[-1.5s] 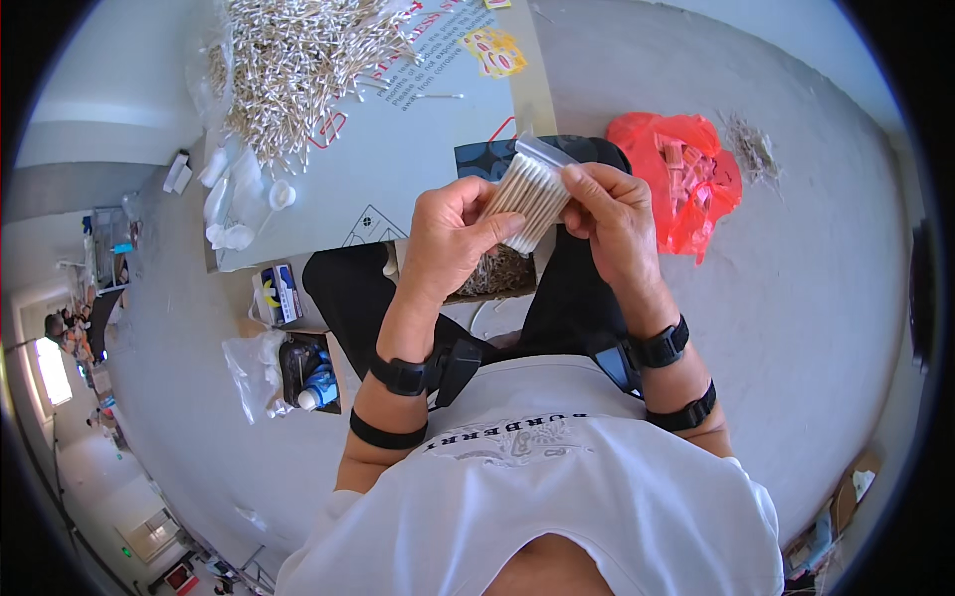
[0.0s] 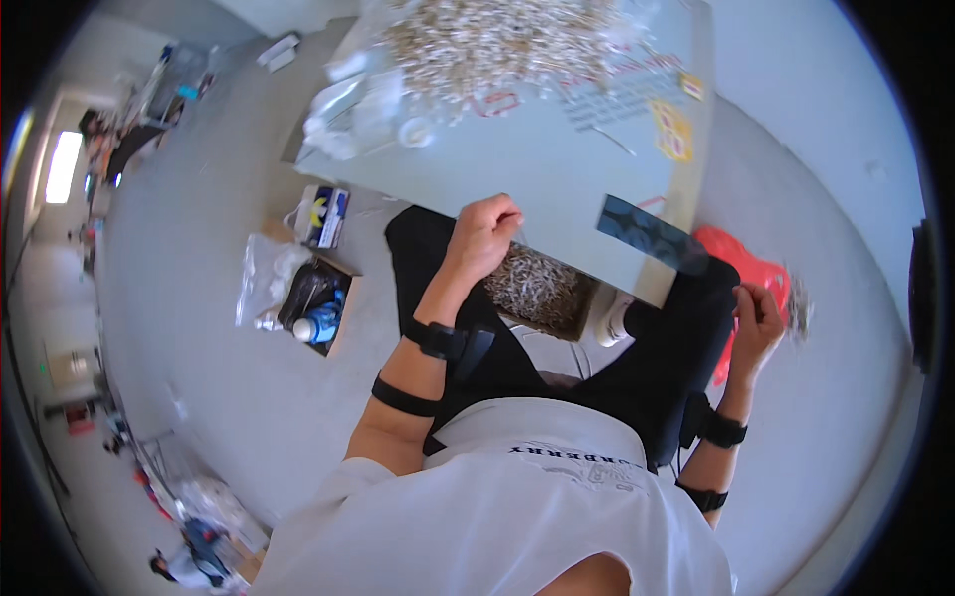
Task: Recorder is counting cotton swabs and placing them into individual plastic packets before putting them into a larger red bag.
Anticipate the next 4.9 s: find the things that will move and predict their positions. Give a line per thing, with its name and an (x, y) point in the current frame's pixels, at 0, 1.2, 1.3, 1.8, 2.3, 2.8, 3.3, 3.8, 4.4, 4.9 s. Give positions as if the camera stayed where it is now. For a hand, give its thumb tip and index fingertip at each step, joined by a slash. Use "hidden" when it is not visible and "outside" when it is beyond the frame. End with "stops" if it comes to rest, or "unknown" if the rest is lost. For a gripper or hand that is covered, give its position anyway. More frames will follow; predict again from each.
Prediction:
empty clear zip packet: hidden (372, 143) (375, 142) (372, 138) (508, 189) (671, 274) (695, 286) (703, 279) (729, 292) (732, 270)
left hand: (517, 218)/(513, 220) (388, 157)/(383, 155) (390, 161)/(386, 156) (380, 142)/(378, 139) (519, 181)/(521, 182) (657, 264)/(642, 268) (674, 277)/(662, 283) (682, 278)/(668, 282) (683, 273)/(688, 265) (706, 243)/(711, 237)
right hand: (745, 291)/(743, 286) (611, 283)/(611, 281) (608, 284)/(610, 282) (616, 288)/(617, 286) (571, 262)/(572, 258) (644, 279)/(634, 283) (678, 289)/(682, 296) (681, 289)/(680, 289) (685, 290)/(690, 296) (700, 273)/(691, 274)

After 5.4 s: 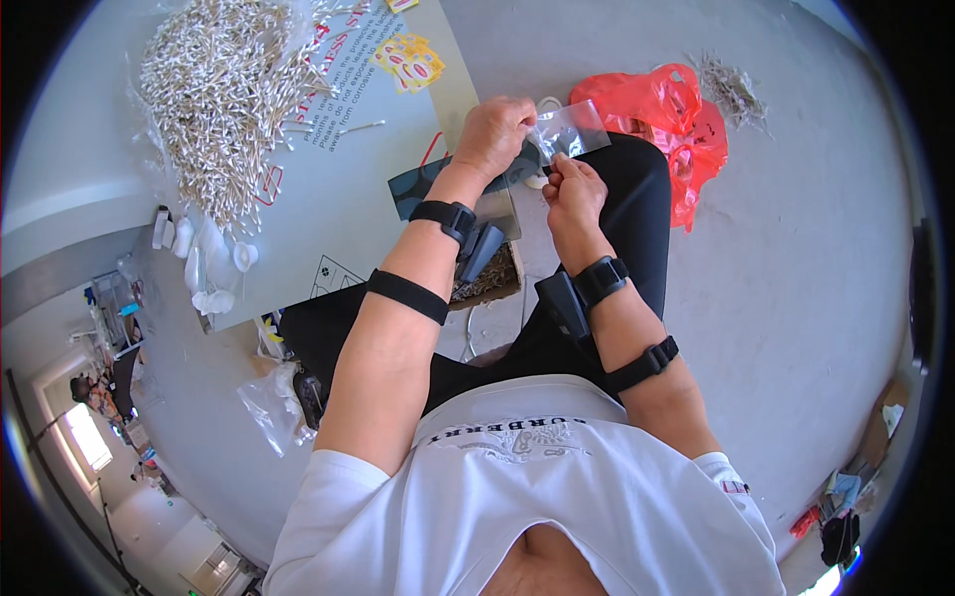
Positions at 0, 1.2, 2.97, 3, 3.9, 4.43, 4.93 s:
empty clear zip packet: (570, 133) (517, 157) (463, 158) stops
left hand: (528, 123)/(528, 119) (480, 140)/(471, 140) (310, 179)/(301, 163) (297, 175)/(287, 155) (321, 156)/(310, 149) (306, 161)/(289, 152) (295, 165)/(292, 165)
right hand: (557, 150)/(559, 158) (499, 184)/(504, 194) (394, 206)/(382, 192) (393, 207)/(380, 190) (381, 188)/(369, 170) (399, 210)/(381, 183) (400, 209)/(383, 185)

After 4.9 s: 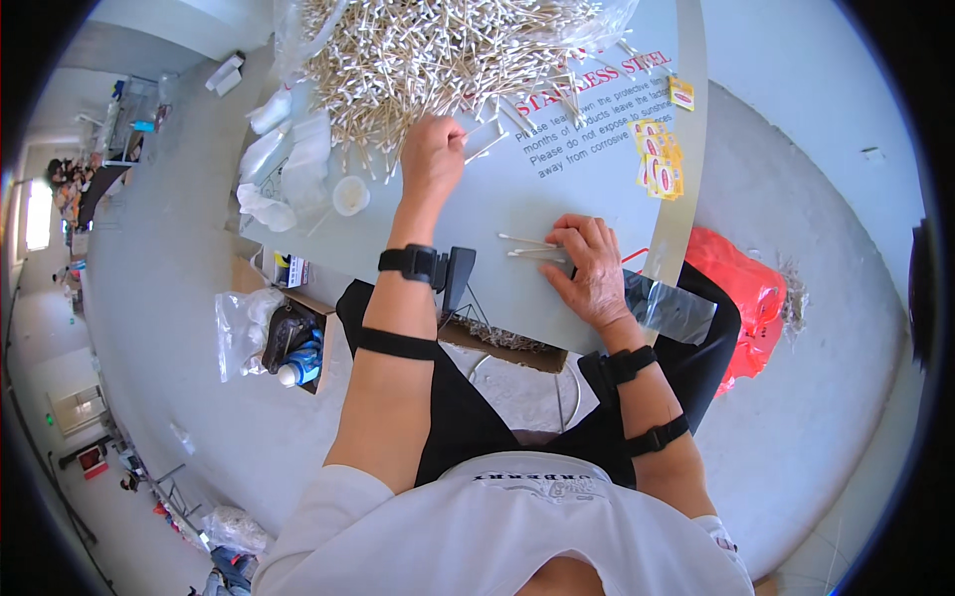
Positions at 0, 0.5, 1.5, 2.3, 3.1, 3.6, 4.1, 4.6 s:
left hand: (459, 137)/(456, 134) (473, 168)/(467, 161) (519, 210)/(520, 202) (504, 188)/(506, 185) (491, 136)/(507, 111) (487, 137)/(476, 134) (500, 179)/(504, 171) (510, 187)/(512, 179)

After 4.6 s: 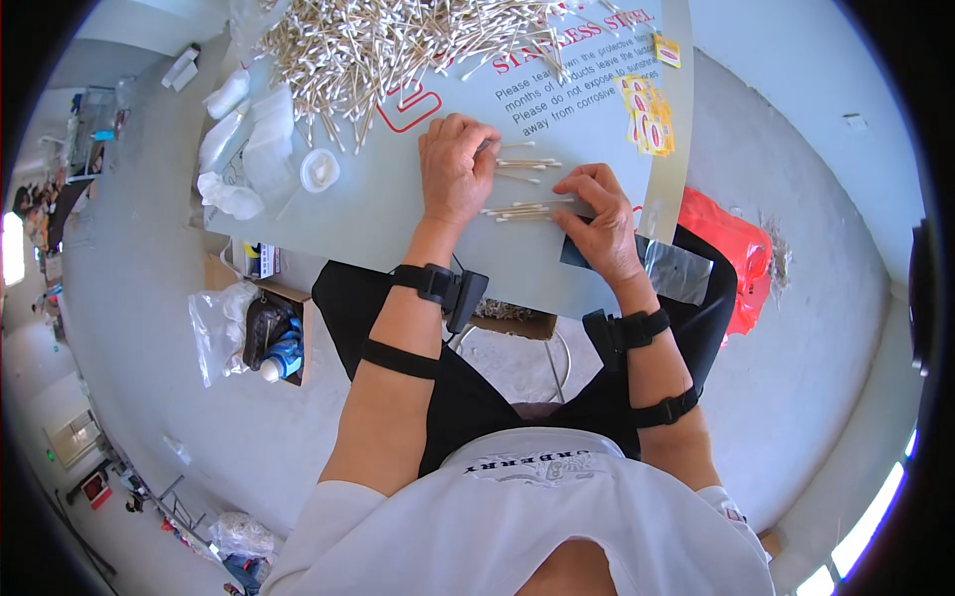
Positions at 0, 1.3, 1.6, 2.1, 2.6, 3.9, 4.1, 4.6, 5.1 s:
small bunch of cotton swabs: (522, 212) (527, 221) (523, 218) (543, 206) (542, 206) (562, 202) (559, 209) (580, 210) (575, 205)
left hand: (494, 150)/(495, 141) (493, 150)/(498, 145) (497, 152)/(501, 147) (535, 192)/(536, 186) (538, 196)/(538, 189) (566, 218)/(540, 160) (546, 180)/(519, 137) (565, 208)/(579, 162) (569, 202)/(573, 159)
right hand: (559, 216)/(560, 190) (539, 223)/(552, 196) (537, 191)/(543, 168) (565, 130)/(580, 121) (567, 72)/(573, 71) (604, 189)/(596, 166) (622, 188)/(612, 165) (627, 202)/(624, 182) (577, 240)/(586, 230)

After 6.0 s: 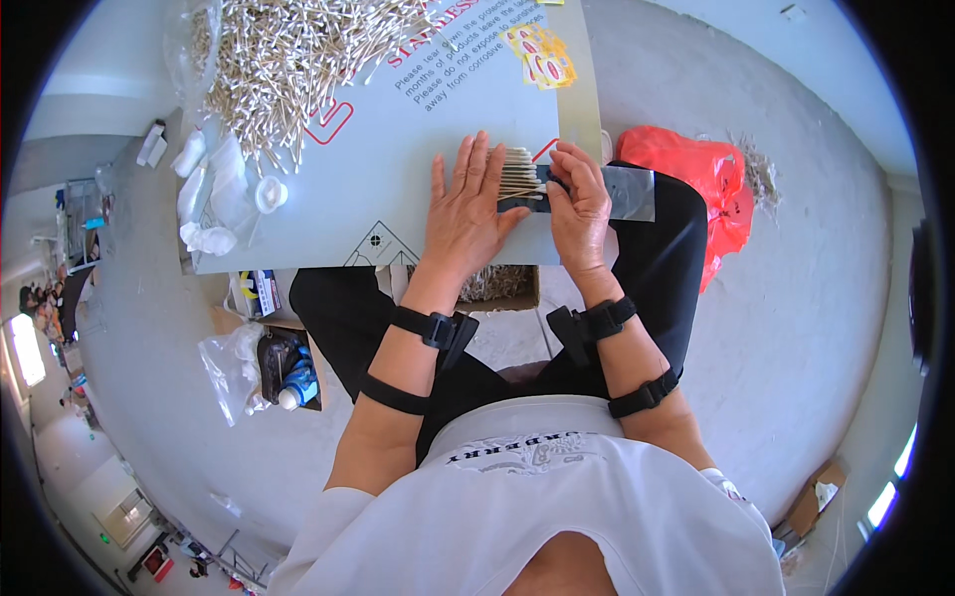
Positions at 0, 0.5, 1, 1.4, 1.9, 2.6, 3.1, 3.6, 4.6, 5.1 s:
small bunch of cotton swabs: (509, 173) (506, 173) (509, 176) (505, 175) (517, 179) (522, 180) stops
right hand: (550, 183)/(554, 155) (541, 192)/(539, 186) (539, 190)/(548, 186) (553, 186)/(560, 163) (571, 154)/(565, 129) (558, 208)/(552, 156) (547, 209)/(544, 159) (557, 207)/(558, 178) (557, 202)/(560, 193) (560, 205)/(564, 204)

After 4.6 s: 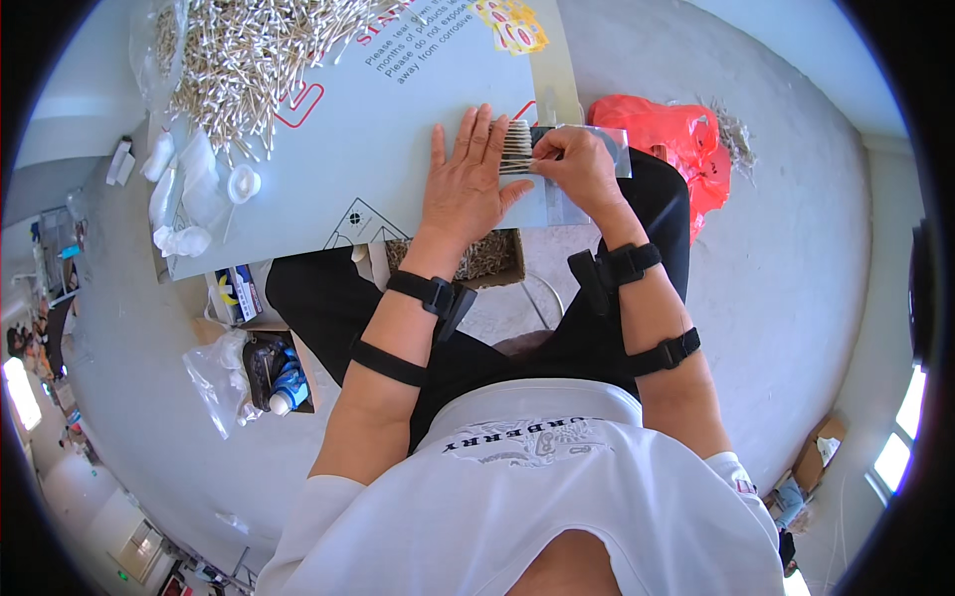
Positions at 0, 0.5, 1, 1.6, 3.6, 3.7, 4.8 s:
small bunch of cotton swabs: (507, 148) (507, 147) (507, 148) (509, 149) (548, 150) (548, 151) (560, 151)
right hand: (537, 167)/(539, 158) (541, 169)/(545, 168) (539, 163)/(542, 156) (536, 163)/(535, 134) (559, 150)/(566, 154) (559, 150)/(565, 154) (563, 177)/(562, 125)

